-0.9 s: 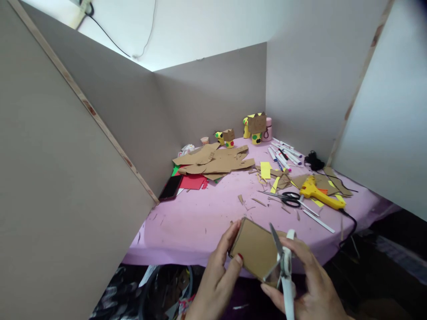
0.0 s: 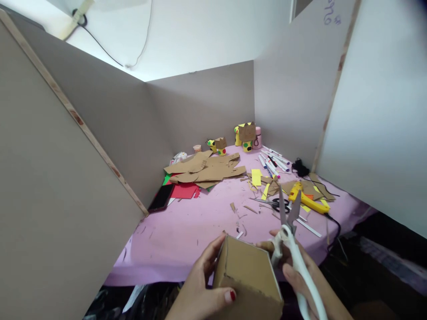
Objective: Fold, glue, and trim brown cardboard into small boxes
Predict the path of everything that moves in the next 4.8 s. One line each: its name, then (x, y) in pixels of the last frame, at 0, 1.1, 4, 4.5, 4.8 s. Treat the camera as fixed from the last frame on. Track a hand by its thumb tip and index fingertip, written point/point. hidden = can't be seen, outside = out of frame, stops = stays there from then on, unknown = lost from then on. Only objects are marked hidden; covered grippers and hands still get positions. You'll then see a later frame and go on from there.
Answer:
small brown cardboard box: (247, 280) (247, 284) hidden (256, 264) (246, 276)
white-handled scissors: (291, 244) (289, 242) (296, 234) (297, 257) (283, 276)
left hand: (230, 293)/(227, 235) (219, 274)/(231, 248) unknown
right hand: (281, 264)/(272, 234) (280, 264)/(273, 236) (281, 245)/(281, 227) (275, 295)/(279, 238) (281, 310)/(274, 257)

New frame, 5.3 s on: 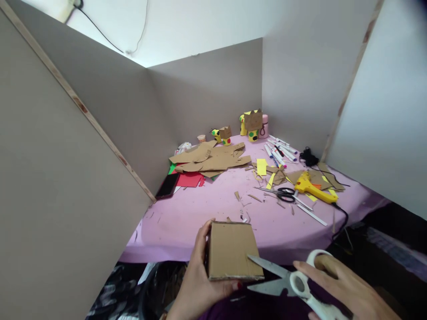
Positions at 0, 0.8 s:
small brown cardboard box: (234, 252) (240, 258)
white-handled scissors: (293, 273) (309, 297)
left hand: (239, 285)/(210, 222) (246, 293)/(222, 227)

